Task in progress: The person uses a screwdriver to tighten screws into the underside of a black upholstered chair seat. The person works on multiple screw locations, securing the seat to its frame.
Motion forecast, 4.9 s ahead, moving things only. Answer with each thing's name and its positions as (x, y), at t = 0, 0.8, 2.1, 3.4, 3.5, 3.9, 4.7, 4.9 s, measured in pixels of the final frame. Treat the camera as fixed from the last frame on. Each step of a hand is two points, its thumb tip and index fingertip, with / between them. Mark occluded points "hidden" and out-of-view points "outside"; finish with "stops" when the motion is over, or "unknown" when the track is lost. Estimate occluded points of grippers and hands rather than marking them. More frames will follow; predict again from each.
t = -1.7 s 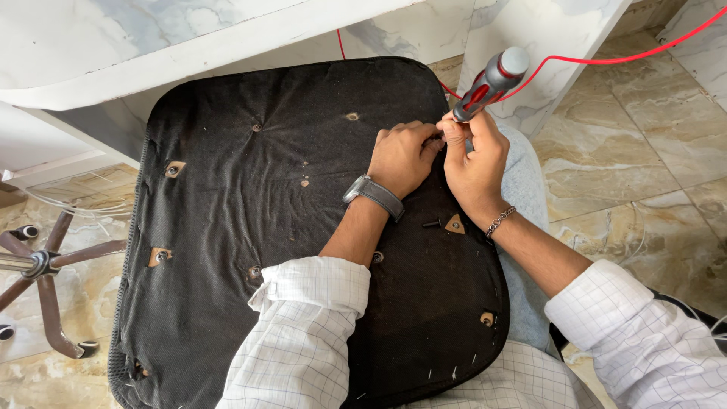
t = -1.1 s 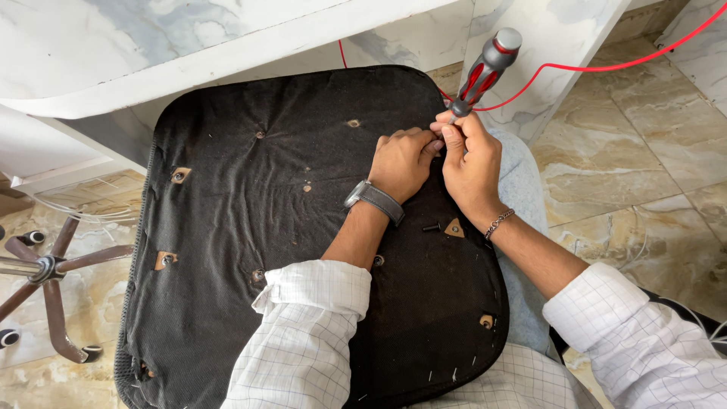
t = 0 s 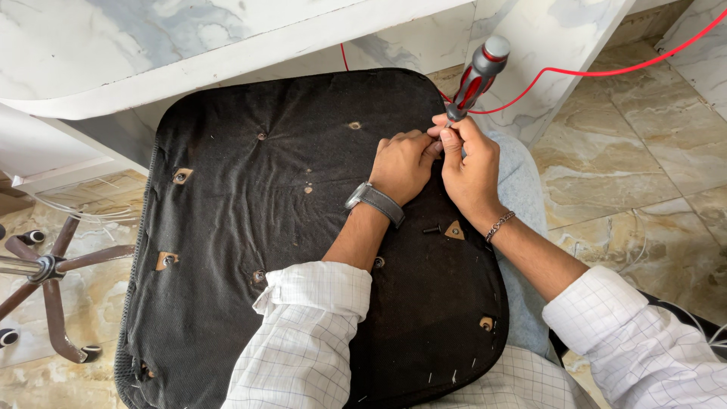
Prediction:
red and grey screwdriver: (470, 87) (460, 103) (460, 115) (455, 103) (455, 101) (474, 110) (446, 98) (463, 108)
left hand: (391, 98)/(380, 84) (381, 93)/(372, 75) (391, 96)/(386, 80) (386, 93)/(382, 77) (390, 94)/(383, 79) (385, 93)/(376, 80) (379, 95)/(374, 73) (371, 96)/(363, 81)
right hand: (483, 94)/(485, 74) (488, 86)/(488, 69) (476, 87)/(479, 75) (484, 89)/(488, 76) (480, 91)/(485, 80) (497, 87)/(501, 71) (491, 95)/(494, 73) (489, 86)/(488, 67)

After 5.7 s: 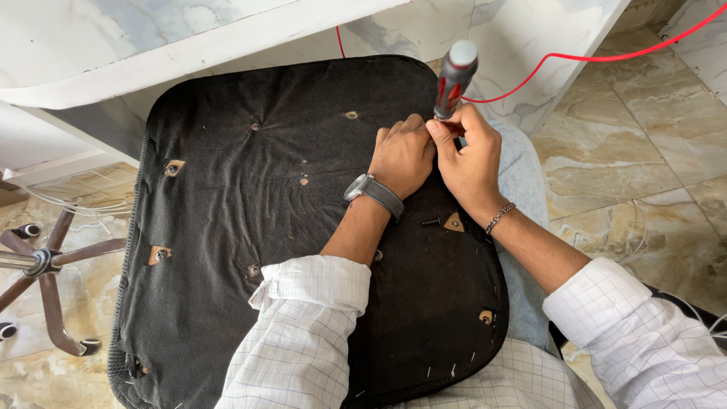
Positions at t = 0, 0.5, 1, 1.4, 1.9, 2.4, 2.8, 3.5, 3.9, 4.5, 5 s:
red and grey screwdriver: (451, 90) (470, 87) (464, 78) (464, 83) (470, 72) (464, 78) (467, 88) (450, 89) (457, 93) (464, 93) (471, 83)
left hand: (388, 84)/(371, 70) (394, 83)/(389, 67) (397, 86)/(387, 73) (392, 85)/(378, 67) (389, 83)/(371, 65) (397, 83)/(386, 68) (392, 83)/(383, 68) (388, 88)/(383, 66) (396, 84)/(383, 67) (392, 85)/(386, 72) (399, 84)/(385, 65)
right hand: (485, 81)/(489, 62) (497, 79)/(489, 54) (494, 79)/(505, 56) (497, 82)/(509, 62) (487, 78)/(491, 53) (482, 78)/(489, 63) (491, 72)/(483, 51) (478, 81)/(476, 64) (474, 76)/(477, 61) (478, 76)/(484, 65) (486, 76)/(491, 60)

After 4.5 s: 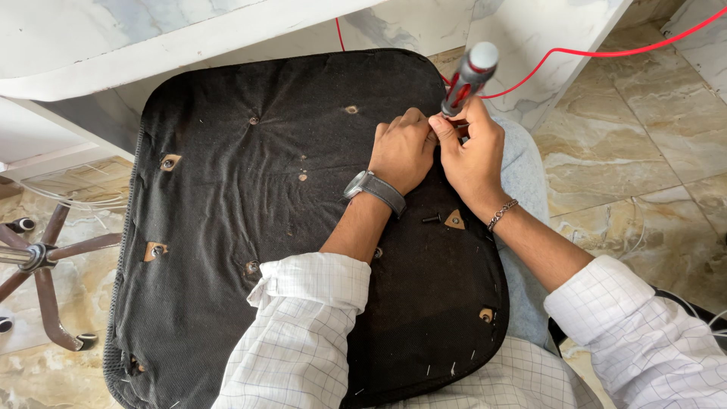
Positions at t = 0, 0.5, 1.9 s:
right hand: (478, 71)/(484, 60) (485, 71)/(491, 55) (492, 77)/(489, 56)

